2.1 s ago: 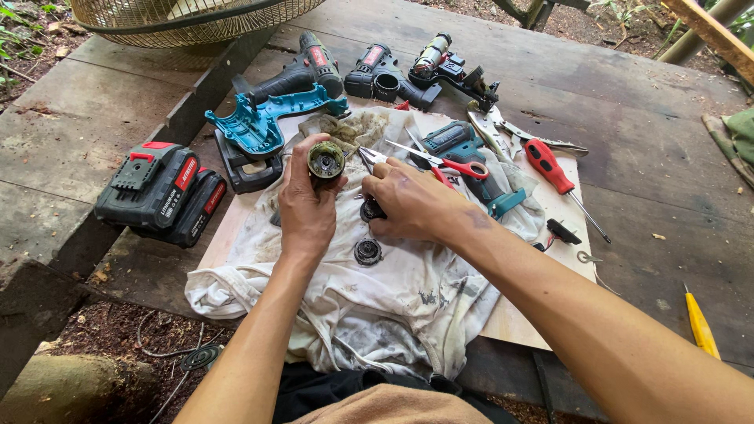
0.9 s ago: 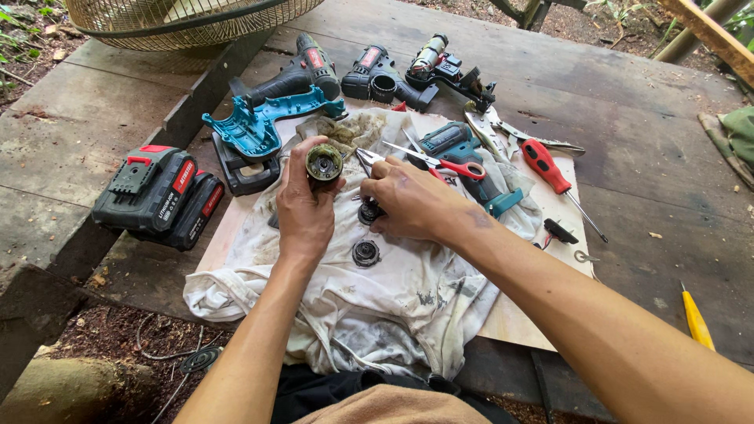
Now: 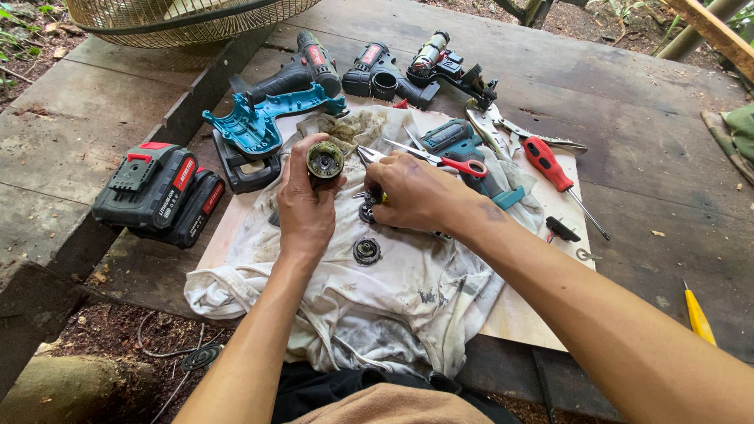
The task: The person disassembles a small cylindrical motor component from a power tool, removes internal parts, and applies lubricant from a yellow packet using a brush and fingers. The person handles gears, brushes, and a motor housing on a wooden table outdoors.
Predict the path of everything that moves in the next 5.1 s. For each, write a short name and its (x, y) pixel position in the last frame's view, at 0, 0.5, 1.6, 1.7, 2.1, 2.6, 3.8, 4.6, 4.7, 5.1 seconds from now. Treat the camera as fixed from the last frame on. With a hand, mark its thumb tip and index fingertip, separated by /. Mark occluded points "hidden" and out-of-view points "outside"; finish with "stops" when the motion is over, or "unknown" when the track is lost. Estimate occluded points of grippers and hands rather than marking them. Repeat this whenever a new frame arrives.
right hand: (376, 214)/(375, 190) (375, 214)/(374, 189) (387, 246)/(379, 229) (389, 251)/(382, 231) (386, 249)/(379, 227) (398, 240)/(379, 215) (382, 207)/(380, 195) (388, 214)/(384, 205) (393, 218)/(386, 210) (386, 209)/(384, 200)

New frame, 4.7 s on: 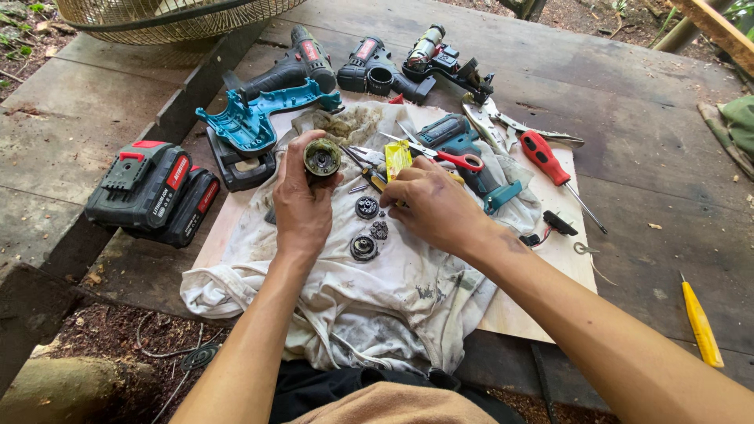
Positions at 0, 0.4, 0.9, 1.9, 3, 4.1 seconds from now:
right hand: (391, 214)/(384, 205) (384, 205)/(382, 195) (367, 207)/(373, 196) (385, 226)/(400, 215) (388, 235)/(396, 224) (386, 233)/(398, 225)

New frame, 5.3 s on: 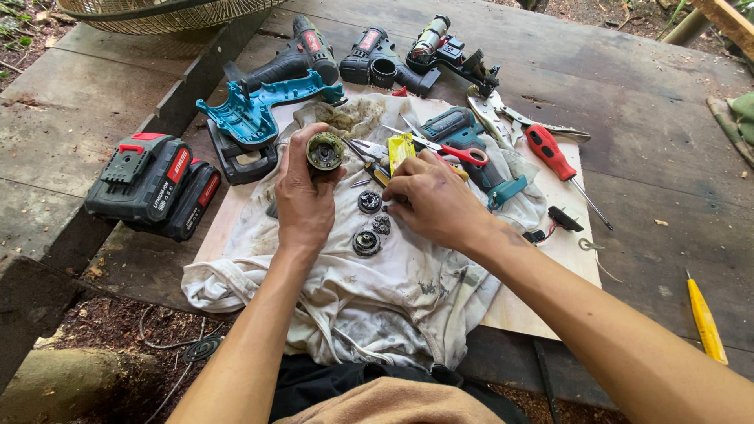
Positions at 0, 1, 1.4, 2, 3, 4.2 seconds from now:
right hand: (391, 211)/(388, 198) (390, 226)/(398, 218) (397, 213)/(401, 209) (386, 237)/(387, 208) (388, 230)/(390, 207) (368, 215)/(371, 190)

